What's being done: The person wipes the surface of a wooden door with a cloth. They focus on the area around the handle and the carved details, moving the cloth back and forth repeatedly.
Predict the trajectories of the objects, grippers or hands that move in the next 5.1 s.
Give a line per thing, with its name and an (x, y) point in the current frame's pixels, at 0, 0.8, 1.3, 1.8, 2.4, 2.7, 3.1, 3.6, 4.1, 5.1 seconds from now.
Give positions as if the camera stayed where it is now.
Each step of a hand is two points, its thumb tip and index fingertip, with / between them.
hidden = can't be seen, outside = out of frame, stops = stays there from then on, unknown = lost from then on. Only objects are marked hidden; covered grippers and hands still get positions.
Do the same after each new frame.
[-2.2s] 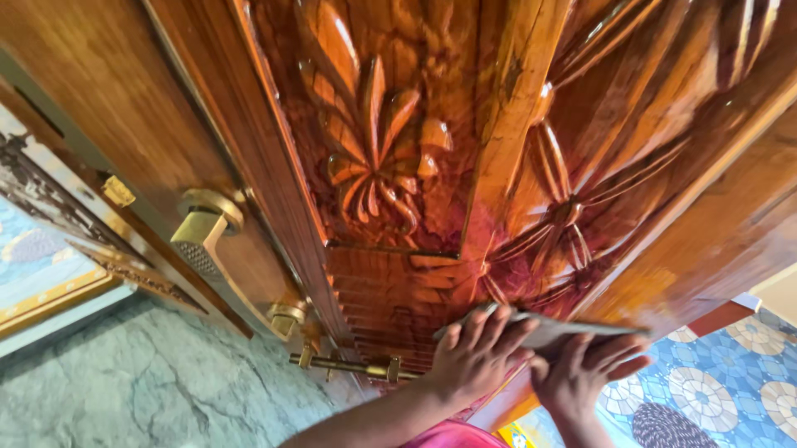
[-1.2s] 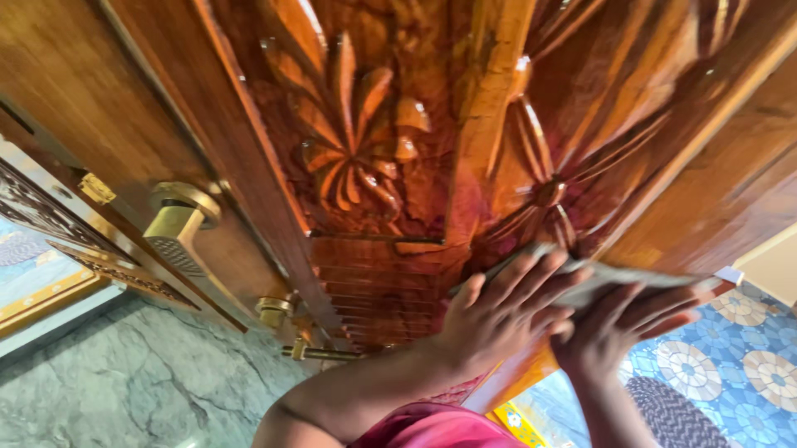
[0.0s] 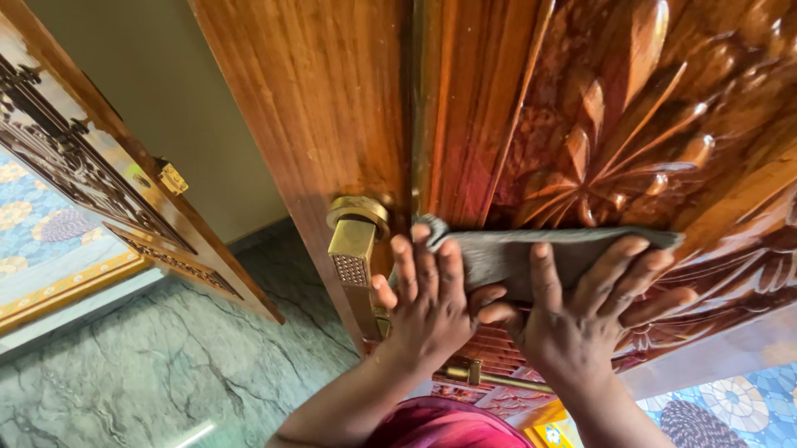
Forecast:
grey cloth: (529, 259) (481, 313) (554, 276) (536, 333) (671, 315) (606, 352) outside (714, 368) (796, 305) (593, 252)
left hand: (502, 297)/(446, 238) (477, 338)/(454, 304) (538, 318)/(535, 268) (530, 357)/(529, 325) (650, 348)/(682, 314) (608, 382)/(623, 349) outside (715, 400)/(761, 383) (773, 357)/outside (569, 291)/(569, 233)
right hand: (498, 301)/(543, 244) (478, 345)/(492, 306) (520, 320)/(571, 277) (518, 354)/(548, 326) (634, 346)/(744, 321) (582, 384)/(647, 352) (760, 357)/outside (675, 404)/(729, 364) (710, 360)/outside (541, 307)/(619, 259)

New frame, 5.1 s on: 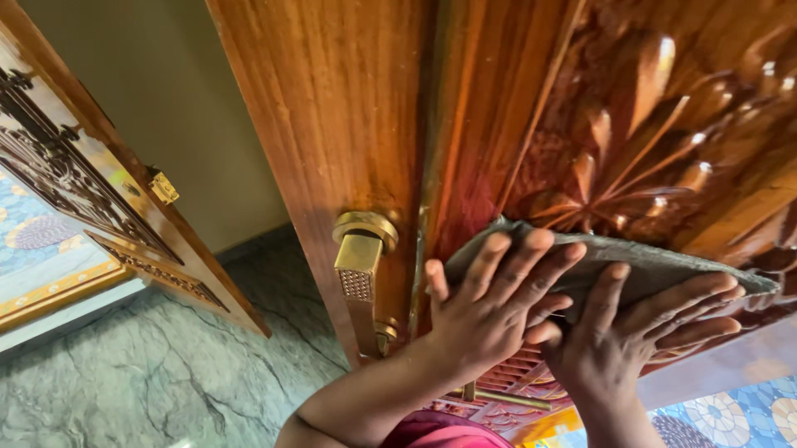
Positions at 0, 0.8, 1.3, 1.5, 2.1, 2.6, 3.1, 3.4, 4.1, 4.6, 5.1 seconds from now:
grey cloth: (595, 268) (571, 314) (481, 343) (498, 346) (527, 353) (660, 315) (637, 365) (778, 314) (704, 383) (677, 331) (678, 359)
left hand: (572, 306)/(574, 249) (545, 350)/(551, 306) (471, 368)/(437, 320) (490, 376)/(466, 325) (513, 376)/(514, 337) (653, 356)/(658, 297) (628, 404)/(625, 353) (755, 372)/(742, 299) (701, 409)/(746, 391) (659, 363)/(672, 319) (657, 389)/(699, 361)
right hand: (543, 321)/(622, 275) (519, 358)/(597, 326) (463, 370)/(477, 335) (477, 377)/(502, 340) (504, 381)/(525, 346) (622, 361)/(672, 305) (599, 398)/(627, 355) (735, 384)/outside (640, 411)/(689, 371) (619, 374)/(695, 337) (627, 386)/(704, 362)

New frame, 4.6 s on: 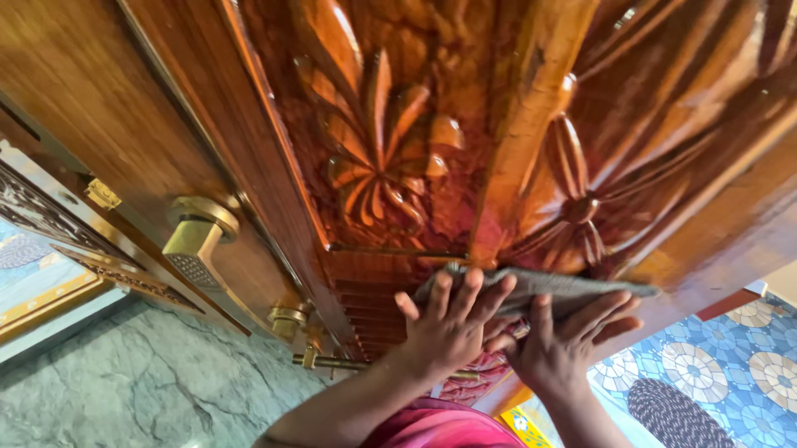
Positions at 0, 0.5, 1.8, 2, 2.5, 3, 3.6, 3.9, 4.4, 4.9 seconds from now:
grey cloth: (529, 292) (543, 321) (389, 301) (399, 323) (357, 250) (396, 312) (325, 260) (319, 273) (416, 294) (430, 244)
left hand: (515, 324)/(511, 280) (524, 350)/(546, 318) (378, 340)/(330, 291) (391, 349)/(360, 310) (332, 291)/(291, 251) (377, 342)/(360, 302) (342, 324)/(323, 283) (350, 324)/(317, 284) (389, 339)/(389, 305) (408, 298)/(395, 255)
right hand: (491, 339)/(545, 297) (508, 351)/(571, 322) (377, 336)/(393, 298) (385, 359)/(412, 313) (314, 308)/(340, 233) (368, 342)/(403, 290) (260, 321)/(261, 259) (273, 323)/(269, 272) (360, 339)/(404, 281) (374, 311)/(426, 242)

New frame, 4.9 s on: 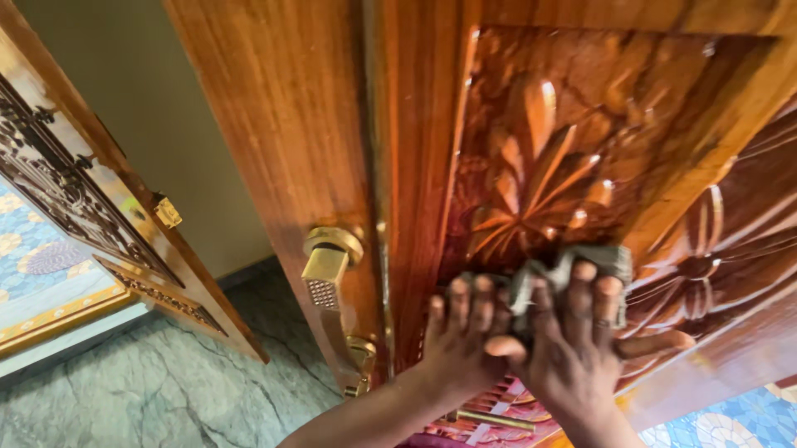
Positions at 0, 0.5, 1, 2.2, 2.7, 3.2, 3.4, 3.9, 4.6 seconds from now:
grey cloth: (542, 284) (537, 374) (747, 352) (569, 359) (455, 349) (514, 341) (461, 348) (456, 333) (478, 318)
left hand: (507, 333)/(500, 291) (521, 400)/(518, 365) (719, 408)/(730, 348) (549, 388)/(531, 340) (445, 377)/(412, 340) (473, 375)/(472, 339) (447, 384)/(417, 331) (463, 397)/(427, 328) (508, 398)/(487, 331)
right hand: (494, 343)/(544, 282) (527, 388)/(551, 362) (707, 421)/(775, 355) (544, 392)/(591, 352) (439, 385)/(462, 343) (461, 381)/(517, 340) (438, 384)/(466, 344) (449, 368)/(453, 327) (499, 369)/(510, 320)

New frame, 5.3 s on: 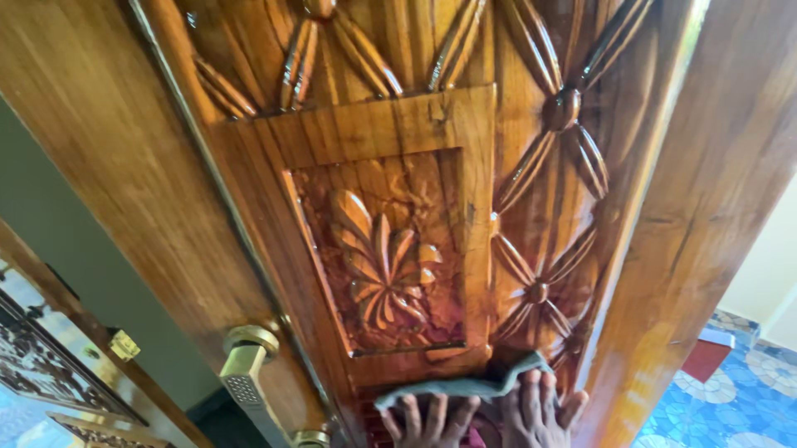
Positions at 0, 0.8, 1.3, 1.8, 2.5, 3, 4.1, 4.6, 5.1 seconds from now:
grey cloth: (473, 386) (542, 381) (533, 359) (523, 331) (460, 332) (419, 381) (342, 347) (290, 390) (266, 414)
left hand: (479, 418)/(475, 392) (556, 413)/(555, 392) (543, 395)/(530, 363) (536, 402)/(509, 335) (459, 403)/(434, 334) (422, 429)/(401, 376) (337, 396)/(316, 352) (274, 437)/(248, 378) outside/(274, 398)
right hand: (487, 402)/(507, 366) (542, 411)/(568, 377) (541, 407)/(559, 354) (521, 367)/(547, 325) (438, 387)/(491, 325) (413, 412)/(445, 364) (339, 368)/(359, 324) (304, 406)/(305, 370) (263, 446)/(257, 419)

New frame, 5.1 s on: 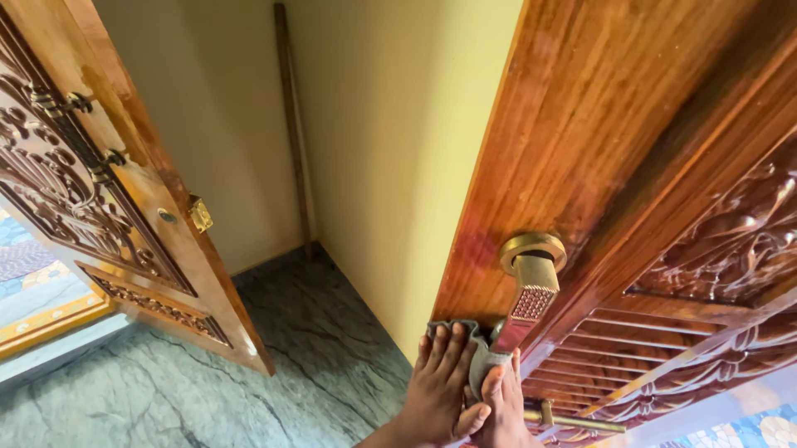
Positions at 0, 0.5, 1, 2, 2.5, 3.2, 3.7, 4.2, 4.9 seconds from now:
grey cloth: (476, 357) (487, 329) (496, 309) (510, 311) (490, 383) (671, 365) (625, 334) (641, 340) (605, 339)
left hand: (489, 403)/(470, 339) (494, 385)/(477, 313) (504, 368)/(487, 294) (519, 371)/(502, 300) (516, 422)/(531, 404) (727, 438)/(746, 376) (619, 357)/(634, 326) (655, 382)/(670, 343) (608, 369)/(611, 344)
right hand: (467, 390)/(503, 367) (471, 360)/(510, 339) (476, 348)/(520, 328) (499, 351)/(544, 334) (520, 389)/(532, 366) (687, 380)/(709, 353) (636, 372)/(655, 338) (655, 372)/(662, 347) (621, 369)/(626, 349)

